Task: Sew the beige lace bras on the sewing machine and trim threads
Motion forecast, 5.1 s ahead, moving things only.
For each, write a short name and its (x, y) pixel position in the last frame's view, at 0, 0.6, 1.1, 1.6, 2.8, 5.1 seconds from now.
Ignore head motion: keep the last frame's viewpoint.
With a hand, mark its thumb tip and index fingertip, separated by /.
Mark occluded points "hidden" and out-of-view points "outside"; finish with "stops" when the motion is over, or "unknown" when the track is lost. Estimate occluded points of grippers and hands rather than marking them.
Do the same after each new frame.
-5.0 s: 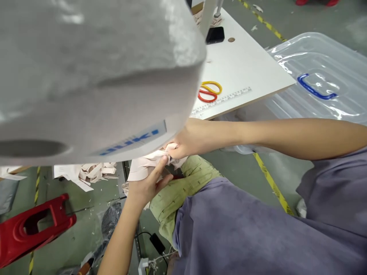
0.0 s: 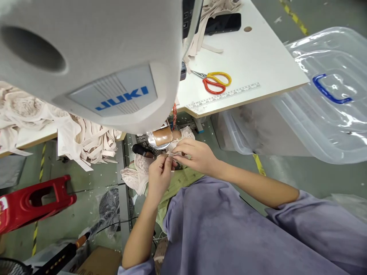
beige lace bra: (163, 159) (161, 154) (160, 158) (152, 165) (151, 164) (149, 149)
red and yellow scissors: (213, 81) (213, 81) (210, 84) hidden (183, 166) hidden
left hand: (170, 157)/(174, 166) (172, 151)/(173, 160) (165, 156)/(166, 162) (157, 157)/(162, 159) (156, 159)/(158, 167) (168, 157)/(157, 137)
right hand: (175, 156)/(171, 152) (177, 154)/(175, 156) (212, 86)/(214, 79) unknown

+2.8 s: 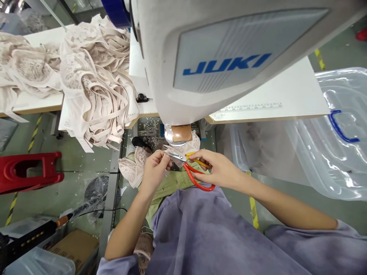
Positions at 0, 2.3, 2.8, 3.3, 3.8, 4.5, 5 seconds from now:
beige lace bra: (163, 157) (167, 141) (166, 142) (176, 138) (180, 136) (184, 133) (185, 148)
red and yellow scissors: (193, 167) hidden hidden (240, 73) stops
left hand: (171, 153)/(170, 162) (183, 154)/(176, 131) (183, 152)/(178, 131) (178, 152)/(172, 131) (182, 150)/(177, 129) (191, 148)/(185, 127) (208, 173)/(189, 143)
right hand: (195, 173)/(189, 160) (188, 106)/(186, 107) unknown

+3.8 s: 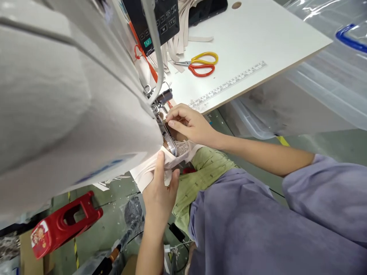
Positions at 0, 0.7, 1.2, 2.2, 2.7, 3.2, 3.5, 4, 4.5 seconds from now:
beige lace bra: (163, 162) (165, 158) (173, 171) (186, 179) (183, 176) (189, 150) (174, 169) (165, 192) (215, 177)
left hand: (174, 171)/(160, 154) (180, 167)/(165, 149) (209, 183)/(174, 165) (193, 193)/(201, 202) unknown
right hand: (169, 123)/(168, 124) (181, 134)/(179, 136) (187, 160)/(185, 156) (208, 184)/(209, 183) (200, 180)/(196, 182) unknown

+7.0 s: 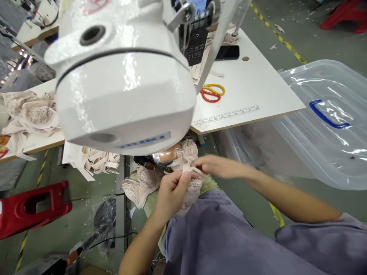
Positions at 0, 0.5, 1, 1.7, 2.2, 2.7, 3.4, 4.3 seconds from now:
beige lace bra: (178, 176) (172, 163) (174, 172) (175, 175) (175, 182) (177, 175) (176, 166) (173, 166)
beige elastic strap: (192, 168) (184, 144) hidden hidden hidden hidden hidden hidden
left hand: (190, 171)/(199, 177) (166, 161)/(167, 151) (165, 164)/(162, 153) (170, 161)/(172, 153) (167, 162)/(170, 153) (166, 160)/(172, 153) (161, 162)/(165, 156) (160, 164)/(160, 155)
right hand: (201, 152)/(195, 166) (183, 142)/(182, 145) (168, 133)/(172, 134) (165, 135)/(170, 134) unknown

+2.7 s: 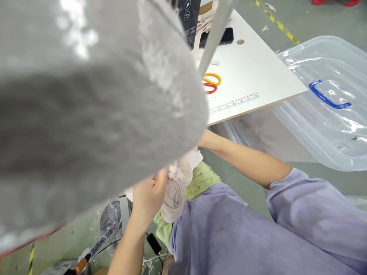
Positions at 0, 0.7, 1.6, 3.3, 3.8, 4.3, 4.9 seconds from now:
beige lace bra: (178, 182) (176, 172) (172, 172) (164, 174) (164, 174) (169, 171) (224, 203)
left hand: (164, 166)/(170, 157) (158, 169)/(162, 161) (157, 171)/(156, 160) (141, 170)/(143, 163) (145, 167)/(147, 160) (151, 164)/(148, 161) (206, 196)/(206, 193)
right hand: (161, 136)/(168, 134) (158, 135)/(159, 132) (164, 133)/(164, 134) unknown

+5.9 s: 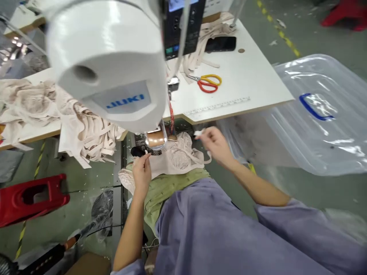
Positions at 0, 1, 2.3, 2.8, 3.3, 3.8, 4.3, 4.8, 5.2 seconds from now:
beige lace bra: (169, 160) (168, 163) (163, 154) (162, 156) (162, 159) (163, 157) (164, 158) (162, 152) (160, 152)
beige elastic strap: (206, 159) (180, 160) (170, 161) (171, 158) (174, 151) (176, 153) (175, 152) (162, 136) hidden
left hand: (147, 159)/(150, 155) (169, 164)/(172, 164) (161, 157)/(163, 157) (161, 158)/(164, 159) (162, 161)/(165, 158) (164, 159)/(165, 158) (162, 153)/(162, 158) (146, 151)/(156, 143) (148, 150)/(155, 141)
right hand: (201, 133)/(206, 137) (177, 162)/(178, 164) (168, 163)/(165, 166) (168, 160)/(163, 162) (170, 151)/(169, 156) (171, 156)/(169, 161) (169, 151)/(167, 153) (163, 137)/(171, 140) (162, 137)/(157, 136)

